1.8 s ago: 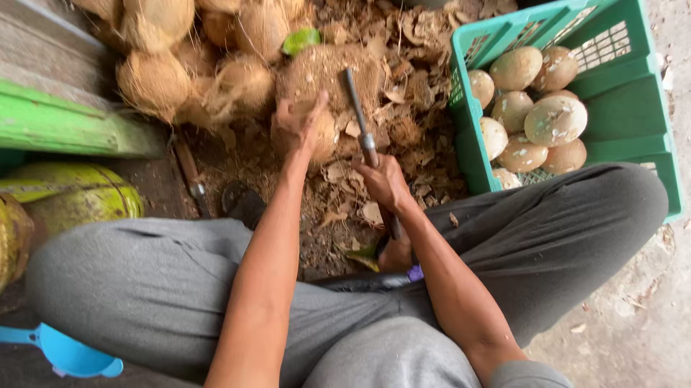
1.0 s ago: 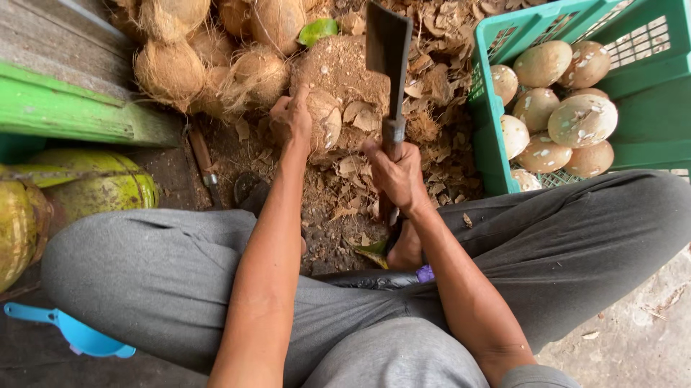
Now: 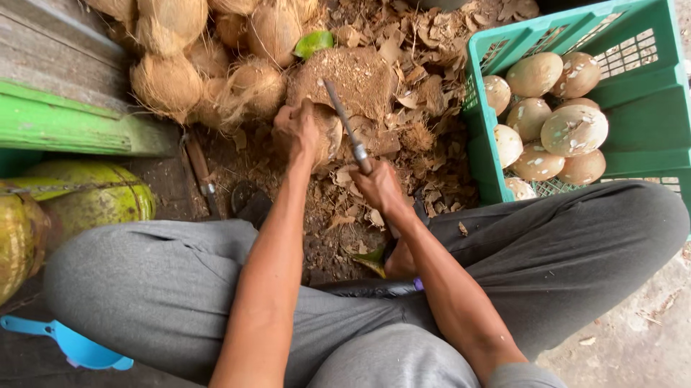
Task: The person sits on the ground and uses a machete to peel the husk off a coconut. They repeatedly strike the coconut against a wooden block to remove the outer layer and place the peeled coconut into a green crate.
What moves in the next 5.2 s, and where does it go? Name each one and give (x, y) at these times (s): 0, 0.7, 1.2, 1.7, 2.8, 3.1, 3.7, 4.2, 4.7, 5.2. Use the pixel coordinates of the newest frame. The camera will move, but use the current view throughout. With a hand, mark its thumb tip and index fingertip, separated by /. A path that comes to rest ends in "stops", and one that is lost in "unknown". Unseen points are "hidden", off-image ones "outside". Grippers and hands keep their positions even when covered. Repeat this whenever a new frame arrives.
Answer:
machete with wooden handle: (358, 150) (360, 153) (364, 153) (365, 158) (364, 158) (376, 143) (372, 148) (371, 155) (373, 150) (384, 137)
left hand: (304, 103)/(306, 121) (306, 104)/(306, 121) (310, 103)/(309, 119) (309, 102)/(308, 116) (317, 103)/(316, 118) (313, 102)/(312, 118) (324, 100)/(306, 111) (310, 106)/(303, 109) (309, 96)/(310, 107) (307, 103)/(309, 115)
right hand: (355, 175)/(361, 186) (351, 182)/(357, 188) (354, 182)/(364, 192) (357, 182)/(363, 188) (359, 173)/(363, 183) (364, 166)/(365, 177) (360, 171)/(376, 182) (363, 172)/(376, 181) (361, 167)/(367, 181) (365, 164)/(365, 172)

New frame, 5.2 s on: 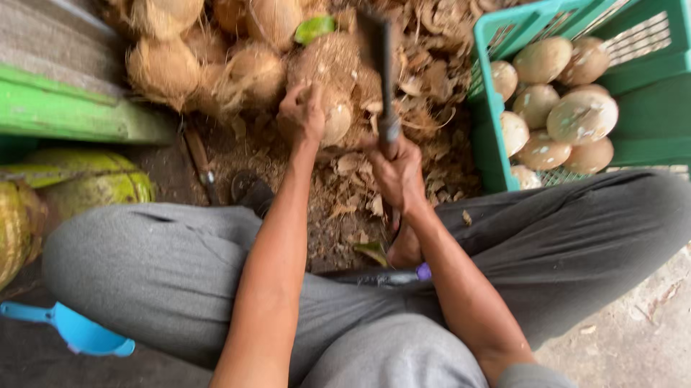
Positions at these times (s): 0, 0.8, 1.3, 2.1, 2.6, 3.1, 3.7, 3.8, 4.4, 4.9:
machete with wooden handle: (389, 126) (371, 145) (368, 152) (387, 135) (388, 129) (367, 146) (373, 147) (371, 144) (389, 133) (371, 144)
left hand: (309, 91)/(311, 104) (319, 96)/(314, 106) (306, 101)/(303, 117) (312, 87)/(317, 102) (315, 89)/(318, 106) (314, 87)/(314, 99) (319, 91)/(310, 100) (320, 93)/(309, 95) stops
right hand: (368, 154)/(369, 162) (359, 166)/(371, 181) (360, 180)/(370, 186) (369, 157)/(373, 171) (365, 148)/(376, 170) (368, 160)/(370, 172) (380, 159)/(369, 167) (364, 169)/(370, 178) (366, 148)/(380, 170) (359, 167)/(369, 182)

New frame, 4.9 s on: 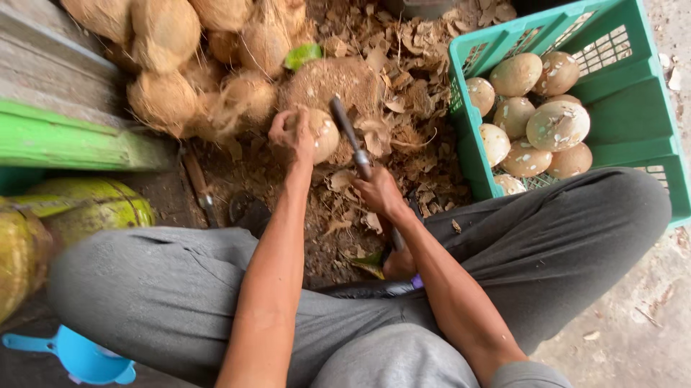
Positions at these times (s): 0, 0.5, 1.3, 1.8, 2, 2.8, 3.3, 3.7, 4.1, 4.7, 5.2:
machete with wooden handle: (361, 157) (360, 156) (350, 164) (343, 160) (352, 157) (441, 127) (385, 140) (368, 153) (358, 158) (363, 153) (370, 146)
left hand: (302, 106)/(297, 114) (300, 110)/(288, 115) (294, 116)/(283, 119) (295, 115)/(284, 119) (293, 120)/(280, 125) (295, 119)/(281, 128) (306, 99)/(305, 109) (303, 97)/(306, 111) (300, 100)/(304, 112) (304, 101)/(306, 117) (304, 105)/(310, 115)
right hand: (351, 180)/(362, 193) (348, 176)/(352, 188) (340, 189)/(348, 200) (341, 182)/(346, 188) (345, 185)/(345, 191) (421, 141)/(425, 155) (377, 160)/(383, 167) (362, 169)/(366, 181) (349, 173)/(354, 185) (352, 162)/(363, 177) (358, 160)/(368, 180)

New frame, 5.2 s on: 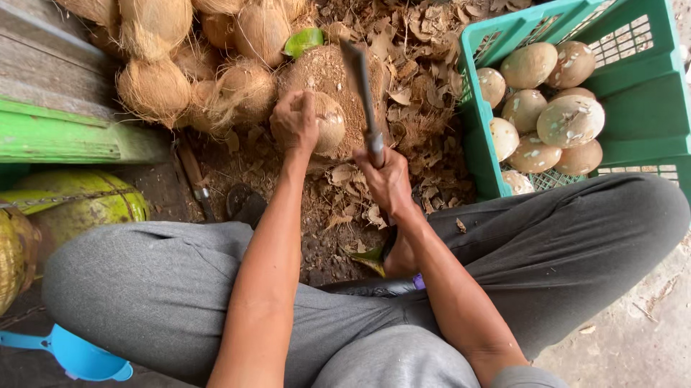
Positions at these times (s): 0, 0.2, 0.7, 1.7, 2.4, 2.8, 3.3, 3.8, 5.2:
right hand: (361, 153)/(370, 174) (354, 158)/(363, 177) (357, 156)/(368, 174) (362, 169)/(372, 183) (363, 155)/(373, 172) (360, 162)/(365, 174) (370, 166)/(378, 178) (365, 169)/(373, 180) (369, 158)/(374, 169)

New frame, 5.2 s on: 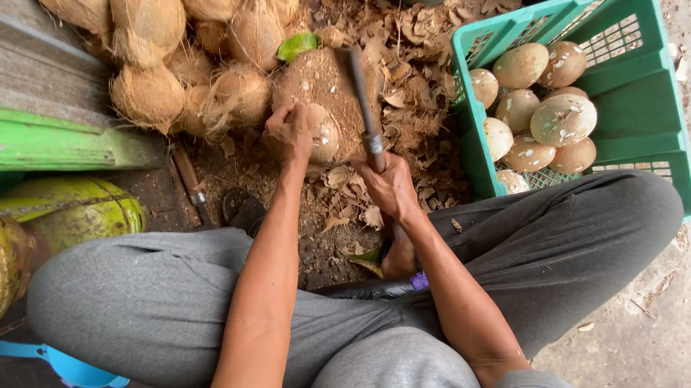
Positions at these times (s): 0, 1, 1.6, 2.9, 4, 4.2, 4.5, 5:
machete with wooden handle: (374, 142) (357, 153) (362, 154) (389, 135) (354, 155) (363, 150) (359, 155) (376, 129)
left hand: (297, 98)/(302, 113) (307, 106)/(297, 108) (304, 112)/(301, 114) (293, 103)/(298, 121) (297, 103)/(300, 119) (298, 107)/(301, 125) (295, 104)/(295, 126) (298, 113)/(299, 111)
right hand: (361, 162)/(366, 174) (351, 171)/(362, 180) (360, 174)/(366, 180) (371, 155)/(385, 174) (343, 168)/(357, 182) (348, 163)/(360, 179) (356, 174)/(361, 176) (359, 153)/(372, 172)

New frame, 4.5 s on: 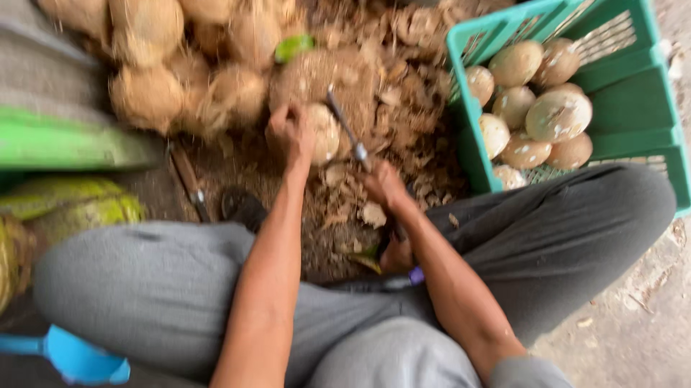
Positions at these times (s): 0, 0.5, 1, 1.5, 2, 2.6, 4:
machete with wooden handle: (361, 152) (378, 125) (363, 148) (375, 126) (374, 135) (369, 143) (379, 135)
left hand: (297, 100)/(297, 123) (300, 109)/(301, 108) (297, 108)/(302, 113) (289, 113)/(296, 115) (287, 114)/(294, 114) (305, 118)/(297, 118) (300, 118)/(285, 126)
right hand: (357, 171)/(362, 173) (360, 149)/(374, 168) (352, 158)/(363, 176) (358, 147)/(368, 164) (355, 151)/(371, 172) (358, 164)/(363, 175) (373, 153)/(376, 159)

